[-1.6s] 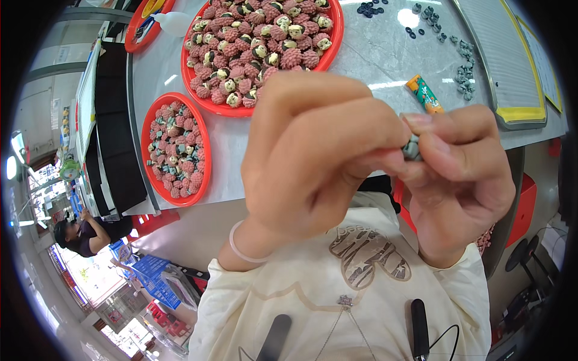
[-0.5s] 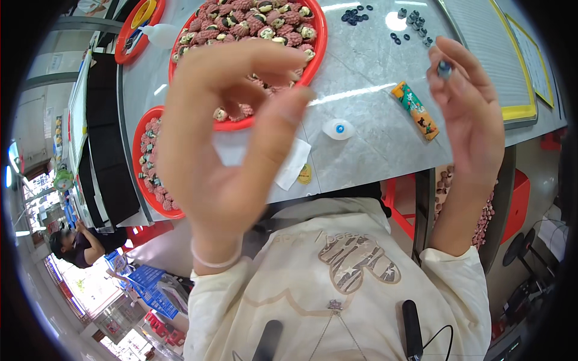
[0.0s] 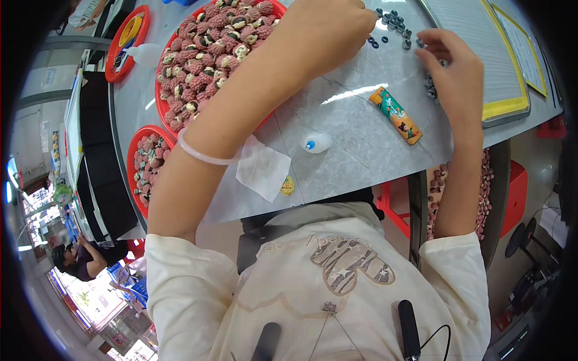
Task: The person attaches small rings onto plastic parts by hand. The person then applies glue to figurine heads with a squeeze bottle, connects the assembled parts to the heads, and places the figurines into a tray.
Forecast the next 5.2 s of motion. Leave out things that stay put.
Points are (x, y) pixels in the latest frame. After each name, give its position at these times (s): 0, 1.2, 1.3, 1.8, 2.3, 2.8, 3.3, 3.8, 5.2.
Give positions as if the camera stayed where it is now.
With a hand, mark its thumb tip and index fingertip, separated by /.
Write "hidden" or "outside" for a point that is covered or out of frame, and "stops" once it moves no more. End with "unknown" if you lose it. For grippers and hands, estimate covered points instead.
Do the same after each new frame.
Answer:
small grey-green plastic part: hidden (379, 137) (371, 145) (337, 164) (342, 171) (442, 62) (419, 51) (413, 52) hidden
small dark blue ring: hidden (317, 133) (322, 142) (323, 170) (331, 177) (444, 60) (419, 50) (413, 50) hidden
left hand: (363, 29)/(359, 29) (282, 125)/(299, 100) (288, 136)/(305, 108) (296, 166)/(305, 130) (326, 183)/(300, 147) (254, 114)/(251, 78) (392, 45)/(391, 39) (379, 49)/(377, 45) (270, 222)/(275, 188)
right hand: (423, 51)/(424, 37) (389, 145)/(378, 97) (382, 157)/(371, 104) (339, 180)/(355, 152) (338, 193)/(369, 152) (446, 69)/(439, 50) (427, 55)/(427, 42) (443, 88)/(443, 80) (317, 230)/(318, 211)

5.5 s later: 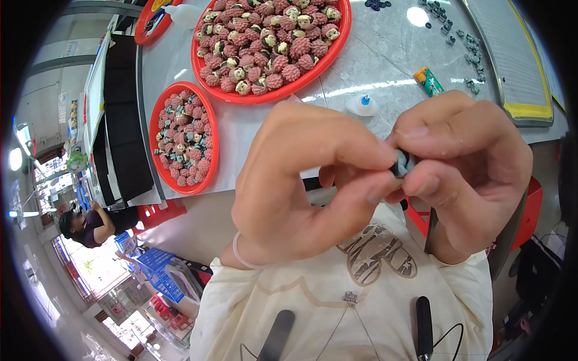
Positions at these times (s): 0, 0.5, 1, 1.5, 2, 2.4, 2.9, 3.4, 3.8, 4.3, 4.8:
small grey-green plastic part: (403, 163) (444, 116) hidden hidden hidden hidden hidden hidden hidden hidden hidden
small dark blue ring: (396, 166) (446, 120) hidden hidden hidden hidden hidden hidden hidden hidden hidden
small grey-green plastic part: hidden hidden hidden hidden (484, 60) (477, 126) (459, 142) (456, 139) (492, 54) (460, 44) hidden
small dark blue ring: hidden hidden hidden hidden (432, 39) (474, 140) (450, 150) (451, 149) hidden hidden hidden
left hand: (388, 189)/(357, 142) (401, 166)/(380, 104) (441, 20)/(435, 13) (433, 25)/(432, 23) (428, 21)/(411, 18) (460, 134)/(443, 103) (416, 145)/(433, 114) (433, 154)/(434, 125) (364, 52)/(362, 33) (396, 3)/outside (384, 10)/(381, 8)
right hand: (418, 195)/(425, 136) (479, 109)/(450, 82) (475, 50)/(474, 43) (477, 52)/(477, 41) (489, 68)/(488, 56) (473, 152)/(494, 103) (460, 167)/(473, 114) (458, 184)/(471, 132) (498, 67)/(494, 51) (470, 54)/(472, 43) (486, 102)/(487, 90)

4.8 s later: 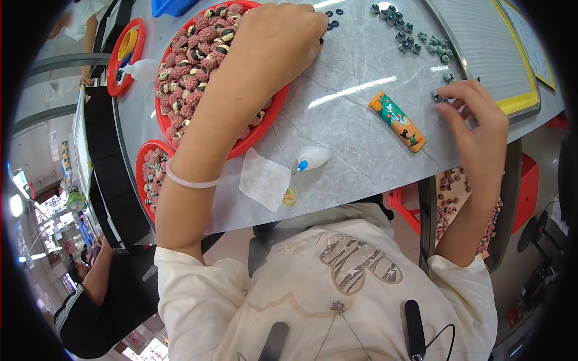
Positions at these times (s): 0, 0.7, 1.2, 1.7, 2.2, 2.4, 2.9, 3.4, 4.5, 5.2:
small grey-green plastic part: (439, 98) (456, 99) (410, 175) (396, 201) (376, 198) (375, 191) (375, 211) (451, 80) hidden hidden
small dark blue ring: hidden (338, 42) (384, 159) (379, 193) (369, 189) (365, 188) (368, 210) (453, 79) hidden hidden
left hand: (321, 35)/(319, 32) (327, 50)/(326, 41) (358, 179)/(361, 138) (360, 204)/(363, 174) (359, 198)/(349, 173) (348, 191)/(343, 164) (350, 217)/(337, 182) (285, 114)/(277, 82) (303, 58)/(295, 50) (284, 238)/(275, 208)
right hand: (450, 107)/(449, 94) (460, 109)/(456, 88) (398, 194)/(429, 165) (394, 207)/(407, 213) (376, 207)/(386, 199) (376, 200)/(386, 195) (359, 220)/(373, 228) (462, 97)/(454, 67) (458, 77)/(457, 64) (452, 114)/(446, 98)

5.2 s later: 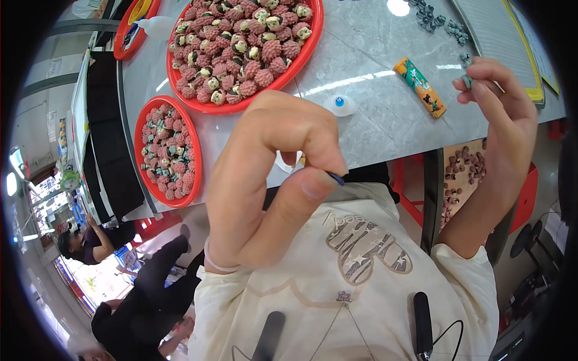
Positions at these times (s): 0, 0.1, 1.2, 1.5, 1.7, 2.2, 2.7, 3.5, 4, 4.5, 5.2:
small grey-green plastic part: (467, 82) (451, 127) (383, 156) (388, 165) (378, 178) (375, 149) (375, 150) (368, 153) (363, 154) (371, 161) (411, 166)
small dark blue ring: (336, 178) (358, 181) (371, 163) (383, 172) (380, 169) (373, 161) (366, 153) (363, 169) (357, 166) (364, 170) (404, 170)
left hand: (333, 179)/(317, 148) (356, 186)/(334, 153) (366, 159)/(353, 142) (367, 168)/(364, 166) (369, 155)/(369, 143) (364, 169)/(346, 132) (365, 175)/(341, 137) (373, 191)/(337, 150) (361, 184)/(333, 149) (361, 171)/(338, 149) (388, 175)/(381, 138)
right hand: (477, 88)/(472, 73) (465, 130)/(464, 117) (396, 176)/(403, 139) (395, 180)/(405, 145) (390, 191)/(407, 158) (387, 159)/(412, 127) (379, 164)/(412, 136) (387, 174)/(386, 123) (383, 163)/(371, 130) (382, 167)/(384, 139) (421, 177)/(439, 151)

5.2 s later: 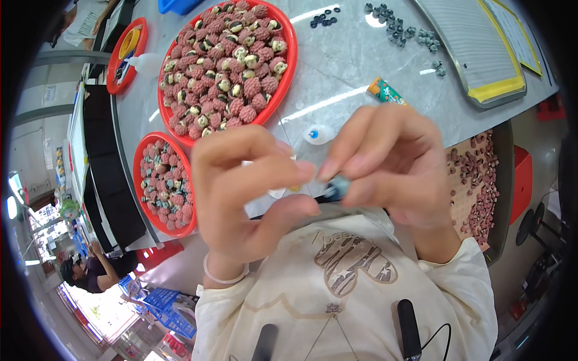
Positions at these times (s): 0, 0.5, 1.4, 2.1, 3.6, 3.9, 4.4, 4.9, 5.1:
small grey-green plastic part: (338, 188) (425, 48) hidden hidden hidden hidden hidden hidden hidden
small grey-green plastic part: hidden hidden (426, 61) (341, 140) (332, 147) (349, 129) (414, 49) hidden hidden
small dark blue ring: hidden hidden hidden hidden (327, 152) (343, 137) (414, 48) hidden hidden
left hand: (323, 197)/(301, 168) (308, 6)/(307, 2) (327, 19)/(320, 17) (302, 146)/(283, 113) (305, 167)/(284, 132) (336, 149)/(308, 109) (263, 50)/(260, 34) (323, 22)/(322, 20) (323, 22)/(323, 22)
right hand: (351, 196)/(364, 171) (429, 53)/(428, 42) (438, 68)/(436, 55) (360, 159)/(350, 119) (344, 150)/(344, 141) (360, 142)/(365, 103) (418, 54)/(411, 43) (445, 66)/(444, 54) (444, 77)/(443, 66)

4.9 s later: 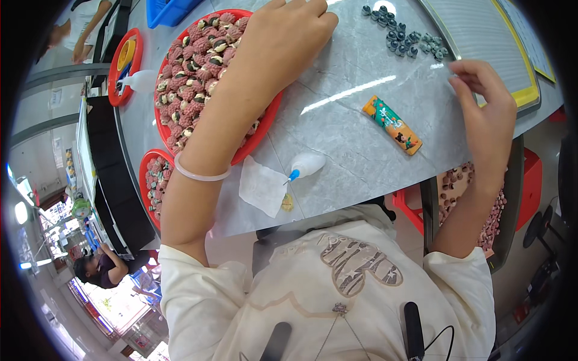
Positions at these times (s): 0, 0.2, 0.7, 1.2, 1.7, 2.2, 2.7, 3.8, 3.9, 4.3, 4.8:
small dark blue ring: hidden hidden hidden (324, 65) (297, 136) (257, 187) (300, 249) (318, 259) (318, 257) (323, 251) (300, 251)
small grey-green plastic part: hidden hidden hidden hidden hidden hidden hidden (475, 89) (477, 89) (474, 89) (495, 110)
left hand: (323, 31)/(321, 28) (323, 31)/(323, 30) (318, 35)/(318, 36) (309, 71)/(307, 63) (282, 146)/(278, 134) (241, 194)/(237, 182) (284, 247)/(282, 242) (302, 257)/(306, 256) (301, 254)/(307, 253) (310, 250)/(312, 252) (293, 250)/(291, 245)
right hand: (458, 80)/(457, 65) (455, 90)/(455, 78) (466, 103)/(460, 81) (464, 102)/(458, 81) (470, 91)/(466, 80) (474, 94)/(470, 81) (482, 98)/(475, 81) (485, 98)/(484, 84) (485, 100)/(486, 86) (478, 99)/(483, 89) (497, 119)/(498, 104)

